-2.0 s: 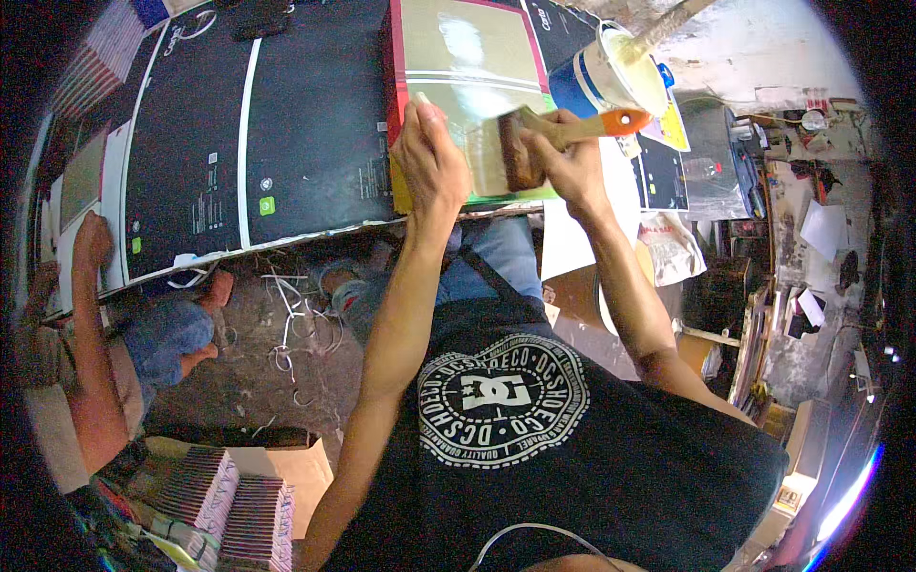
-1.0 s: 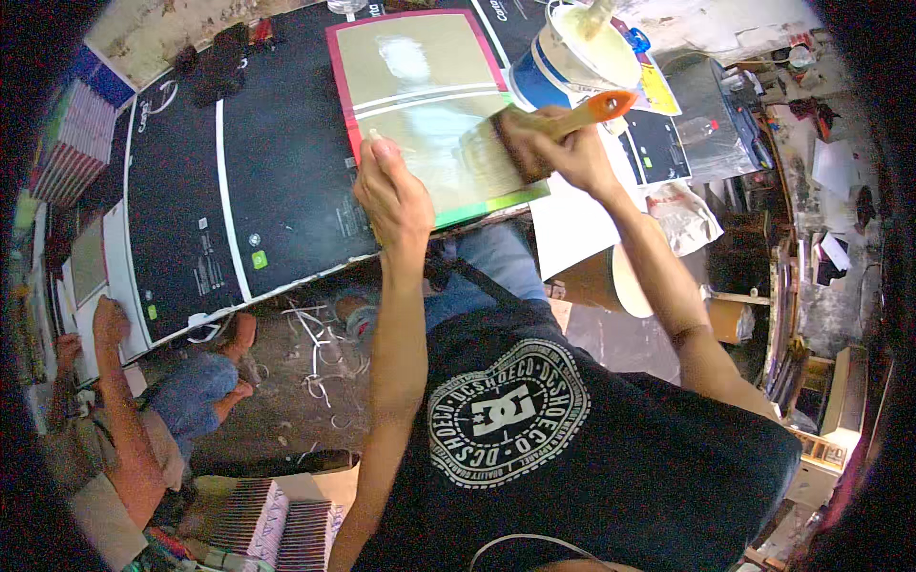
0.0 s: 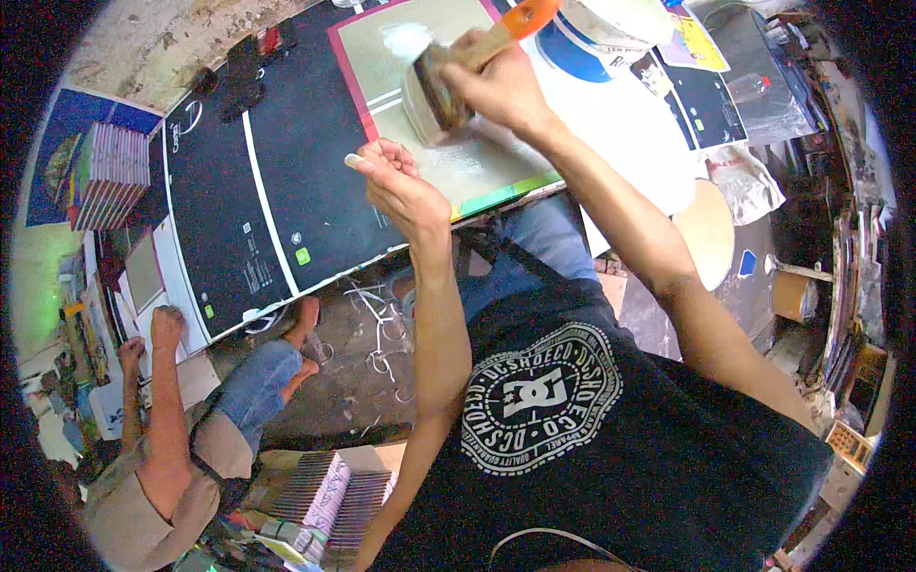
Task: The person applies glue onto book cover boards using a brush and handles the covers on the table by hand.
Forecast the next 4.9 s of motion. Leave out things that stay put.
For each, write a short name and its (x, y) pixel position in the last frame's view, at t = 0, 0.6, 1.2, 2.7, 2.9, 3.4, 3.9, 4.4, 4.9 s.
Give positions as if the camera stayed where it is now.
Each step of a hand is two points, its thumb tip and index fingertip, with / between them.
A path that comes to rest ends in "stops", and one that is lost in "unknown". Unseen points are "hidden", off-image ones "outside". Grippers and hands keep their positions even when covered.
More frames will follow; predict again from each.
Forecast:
wide brush with orange-tipped handle: (472, 60) (489, 111) (604, 48) outside (457, 31) (475, 39) (651, 105) (660, 81) outside
left hand: (348, 161)/(401, 155) (329, 183)/(386, 157) (340, 173)/(402, 156) (380, 142)/(416, 158) (365, 151)/(409, 161) (375, 138)/(413, 155) (367, 139)/(414, 154) (374, 143)/(415, 156) (388, 159)/(427, 169)
right hand: (450, 66)/(464, 55) (461, 118)/(476, 111) (576, 45)/(589, 57) (533, 9)/outside (442, 59)/(441, 35) (452, 54)/(461, 52) (626, 91)/(625, 88) (622, 76)/(630, 68) outside

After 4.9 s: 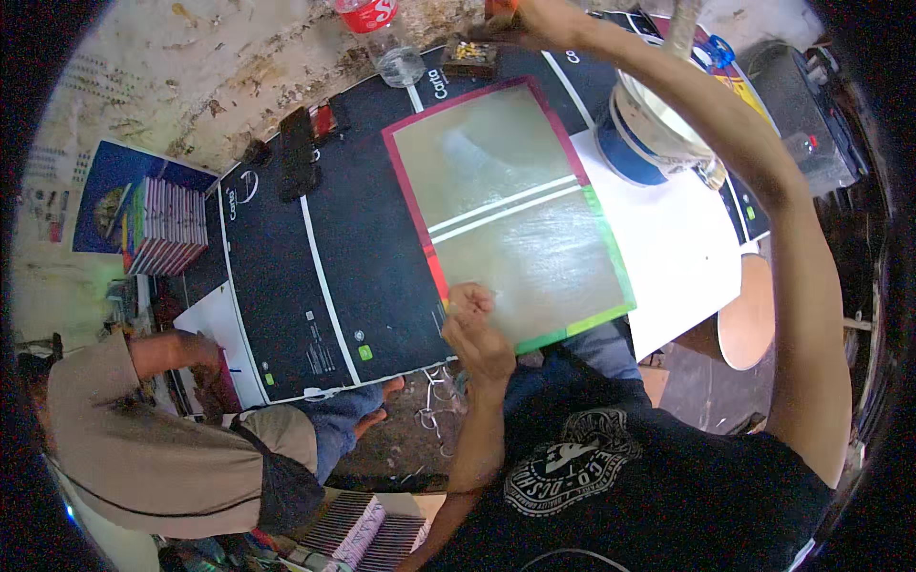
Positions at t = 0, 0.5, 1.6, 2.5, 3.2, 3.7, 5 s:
wide brush with orange-tipped handle: (494, 20) (419, 49) (453, 40) (346, 79) (426, 278) (462, 204) (519, 302)
left hand: (452, 307)/(486, 297) (462, 310)/(491, 302) (464, 308)/(495, 306) (336, 303)/(389, 280) (434, 65)/(421, 79) (446, 62)/(434, 72) (451, 80)/(427, 111)
right hand: (500, 41)/(503, 30) (431, 75)/(426, 67) (457, 60)/(438, 52) (358, 110)/(338, 93) (437, 271)/(403, 263) (459, 224)/(432, 211) (528, 312)/(496, 297)

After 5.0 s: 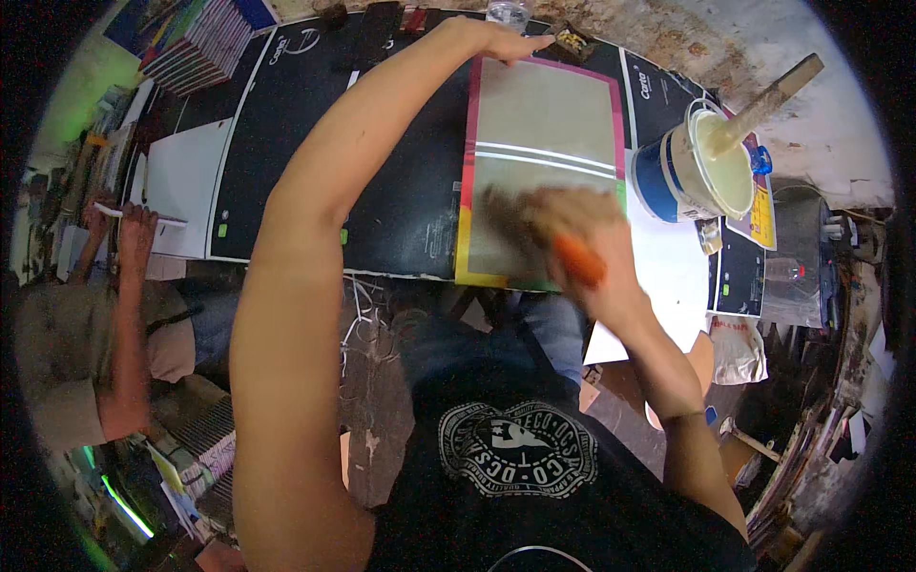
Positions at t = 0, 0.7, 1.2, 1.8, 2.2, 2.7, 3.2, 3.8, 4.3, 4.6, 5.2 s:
wide brush with orange-tipped handle: (541, 233) (449, 287) (457, 323) (525, 309) (567, 184) (616, 208) (719, 309) (685, 317) (489, 235) (629, 255) (683, 294)
gray book cover board with colorful border: (544, 166) (544, 166) (544, 166) (544, 166) (544, 166) (544, 166) (544, 166) (536, 193) (549, 178) (544, 208) (565, 216)
left hand: (554, 46)/(510, 61) (547, 41)/(512, 55) (546, 37)/(510, 38) (537, 47)/(504, 49) (534, 53)/(501, 52) (522, 57)/(492, 53) (488, 135)/(477, 112) (449, 290)/(451, 257) (546, 99)/(522, 87) (490, 109)/(483, 94) (453, 258)/(445, 226)
right hand: (544, 247)/(523, 219) (458, 290)/(441, 256) (469, 322)/(457, 295) (534, 308)/(505, 290) (571, 210)/(556, 193) (611, 226)/(595, 201) (690, 310)/(696, 301) (671, 308)/(676, 306) (498, 263)/(485, 238) (595, 267)/(603, 250) (660, 280)/(665, 283)

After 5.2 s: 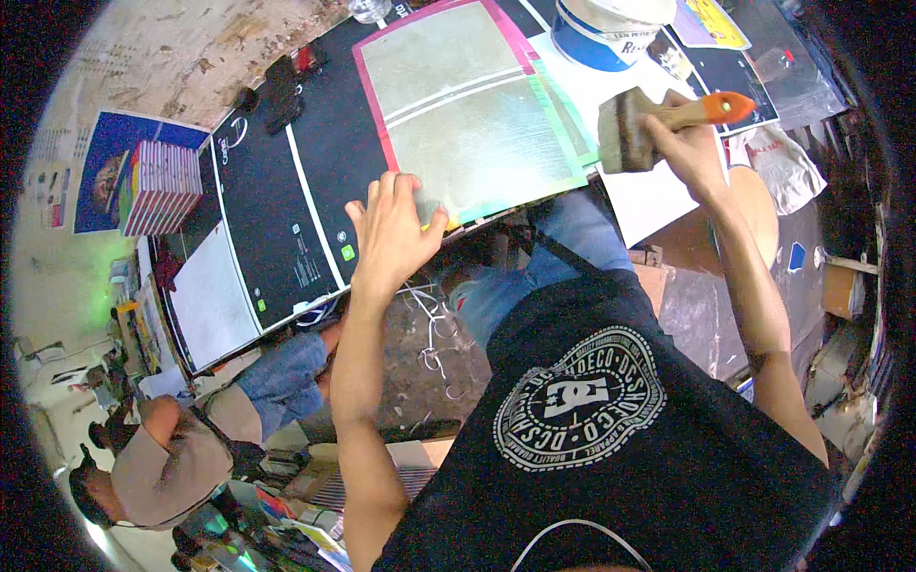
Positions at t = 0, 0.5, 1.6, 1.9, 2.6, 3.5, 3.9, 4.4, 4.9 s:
wide brush with orange-tipped handle: (667, 120) (587, 119) (542, 38) (494, 11) (411, 16) outside (529, 35) (461, 47) (489, 29)
gray book cover board with colorful border: (464, 109) (478, 103) (473, 94) (472, 90) (458, 88) (456, 98) (452, 100) (456, 101) (462, 100)
left hand: (433, 207)/(412, 185) (418, 198)/(413, 184) (471, 183)/(414, 156) (479, 187)/(425, 149) (483, 183)/(428, 147) (471, 182)/(412, 150) stops
right hand: (632, 119)/(644, 121) (563, 124)/(578, 129) (528, 31)/(546, 35) (490, 13)/(491, 4) (421, 12)/outside (349, 16)/(351, 6) (541, 50)/(516, 41) (464, 61)/(450, 58) (499, 38)/(491, 28)

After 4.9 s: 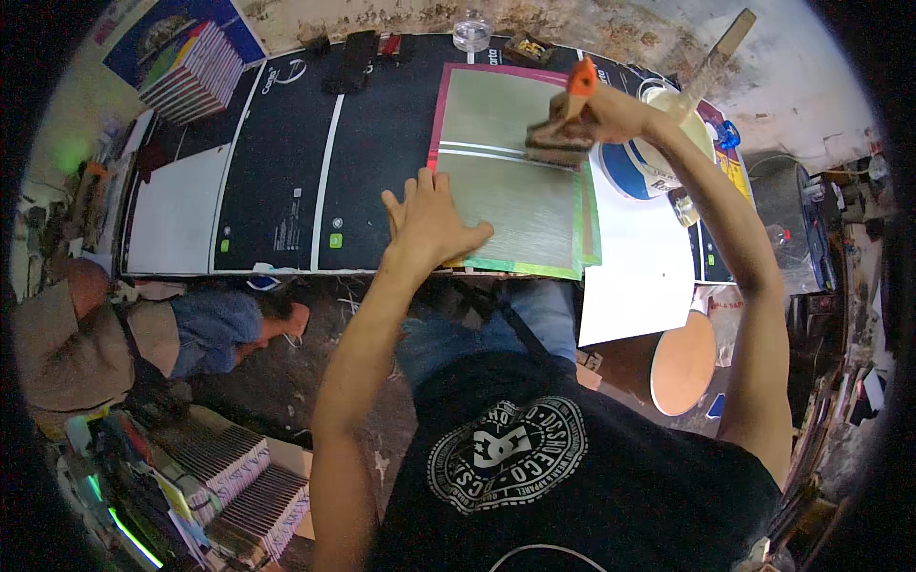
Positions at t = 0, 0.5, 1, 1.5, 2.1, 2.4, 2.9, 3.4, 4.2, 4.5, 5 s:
wide brush with orange-tipped handle: (567, 120) (549, 89) (615, 127) (667, 224) (544, 93) (646, 168) (737, 335) (800, 227) (695, 113) (709, 120) (694, 103)
gray book cover board with colorful border: (510, 163) (542, 160) (576, 164) (596, 163) (581, 168) (581, 165) (414, 154) (187, 200) stops
left hand: (483, 230)/(440, 183) (479, 231)/(438, 184) (474, 232)/(434, 184) (454, 211)/(418, 176) (424, 130)/(418, 138) (426, 130)/(423, 134) (315, 152)/(318, 156) (242, 162)/(226, 159) (330, 210)/(334, 192) (260, 320)/(254, 308) (259, 367)/(251, 360)
right hand: (570, 131)/(568, 120) (531, 93)/(540, 89) (595, 114)/(602, 126) (652, 207)/(651, 220) (532, 102)/(539, 106) (632, 157)/(633, 162) (735, 325)/(735, 318) (810, 227)/(807, 224) (714, 88)/(715, 91) (724, 89)/(725, 100) (690, 67)/(698, 89)

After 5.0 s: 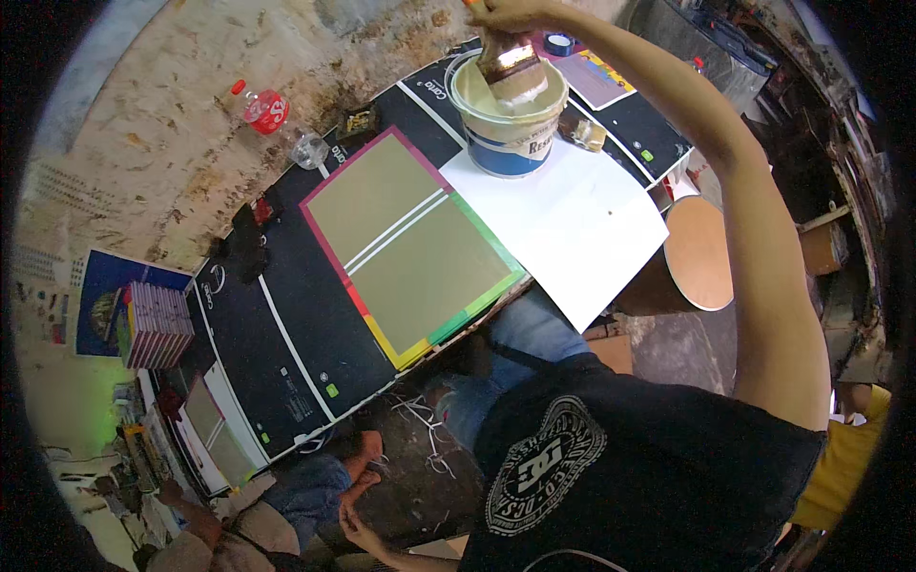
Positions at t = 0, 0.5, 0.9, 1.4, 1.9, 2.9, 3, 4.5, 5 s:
wide brush with orange-tipped handle: (505, 46) (502, 40) (372, 72) (452, 107) (469, 168) (474, 269) (488, 263) (527, 169) (486, 215)
left hand: (347, 507)/(340, 504) (321, 491)/(307, 485) (344, 308)/(341, 287) (365, 297)/(369, 281) (360, 303)/(360, 287) (333, 349)/(339, 301) (334, 347)/(341, 300) (357, 296)/(370, 284) (342, 315)/(358, 290)
right hand: (472, 21)/(497, 30) (458, 17)/(488, 19) (337, 82)/(348, 65) (432, 110)/(445, 108) (448, 181)/(465, 179) (482, 281)/(469, 282) (495, 278)/(481, 281) (504, 169)/(517, 169) (457, 223)/(475, 219)

